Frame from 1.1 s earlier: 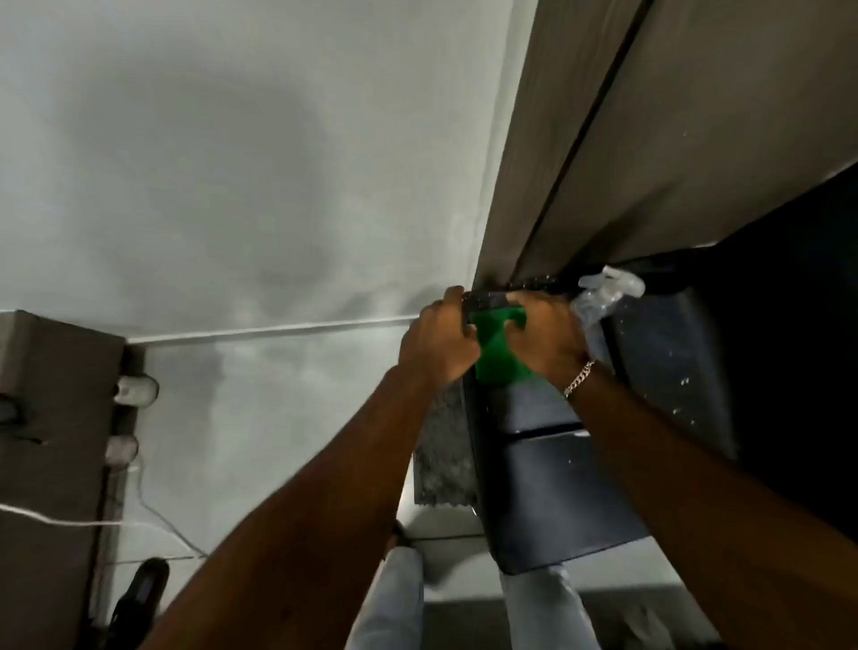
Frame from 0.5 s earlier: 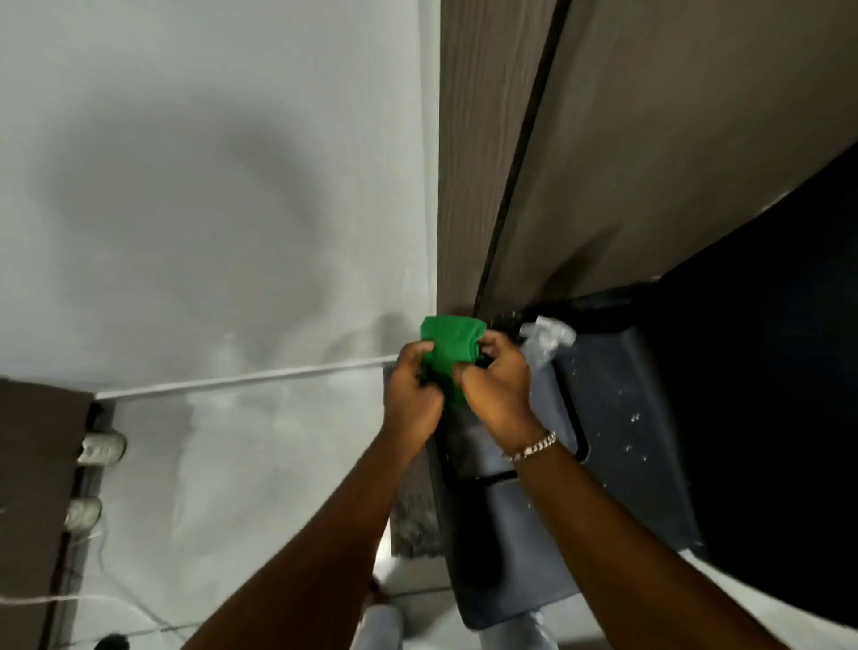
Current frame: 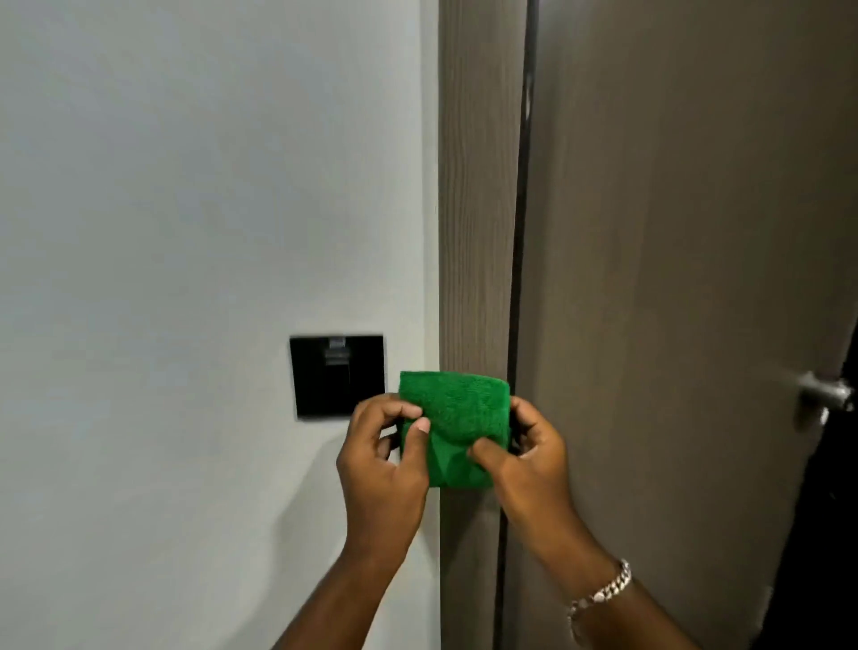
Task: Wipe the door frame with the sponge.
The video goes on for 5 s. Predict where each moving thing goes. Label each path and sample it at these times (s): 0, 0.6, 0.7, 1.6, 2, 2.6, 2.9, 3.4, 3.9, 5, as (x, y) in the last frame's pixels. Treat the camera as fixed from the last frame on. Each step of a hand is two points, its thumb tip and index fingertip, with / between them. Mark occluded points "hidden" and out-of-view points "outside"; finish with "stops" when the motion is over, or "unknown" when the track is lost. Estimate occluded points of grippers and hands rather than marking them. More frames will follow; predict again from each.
green cleaning sponge cloth: (454, 426) outside outside outside outside outside outside outside outside outside
left hand: (427, 413)/(424, 405) outside outside outside outside outside outside outside outside outside
right hand: (473, 433)/(471, 398) outside outside outside outside outside outside outside outside outside

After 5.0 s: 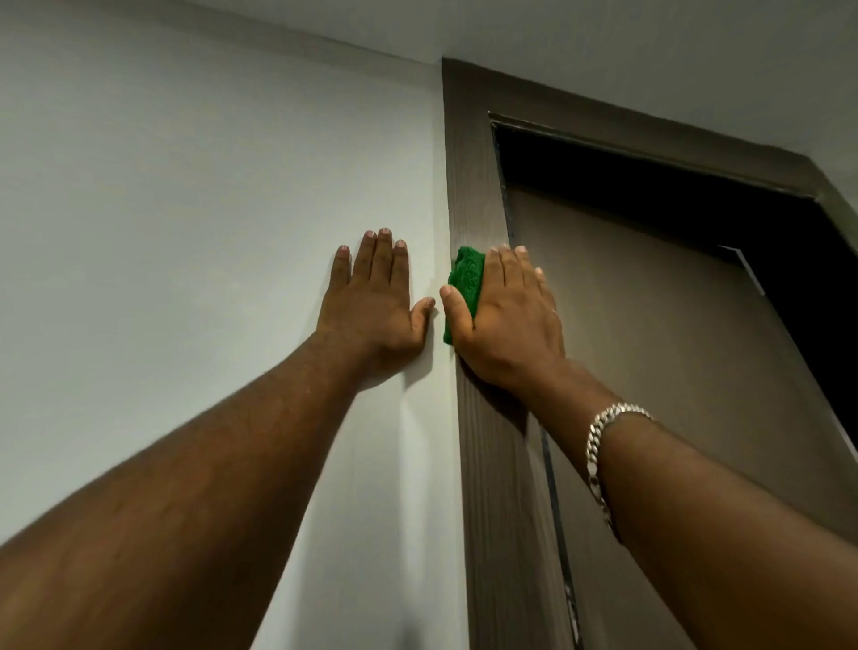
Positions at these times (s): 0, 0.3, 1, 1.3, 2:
green cleaning sponge cloth: (488, 295) (493, 298) (471, 280) (468, 243) (489, 434)
left hand: (427, 298)/(399, 240) (427, 297)/(395, 236) (423, 291)/(392, 232) (413, 296)/(386, 241) (463, 450)/(425, 393)
right hand: (444, 286)/(491, 245) (453, 293)/(499, 250) (435, 279)/(468, 230) (426, 246)/(469, 206) (503, 484)/(546, 379)

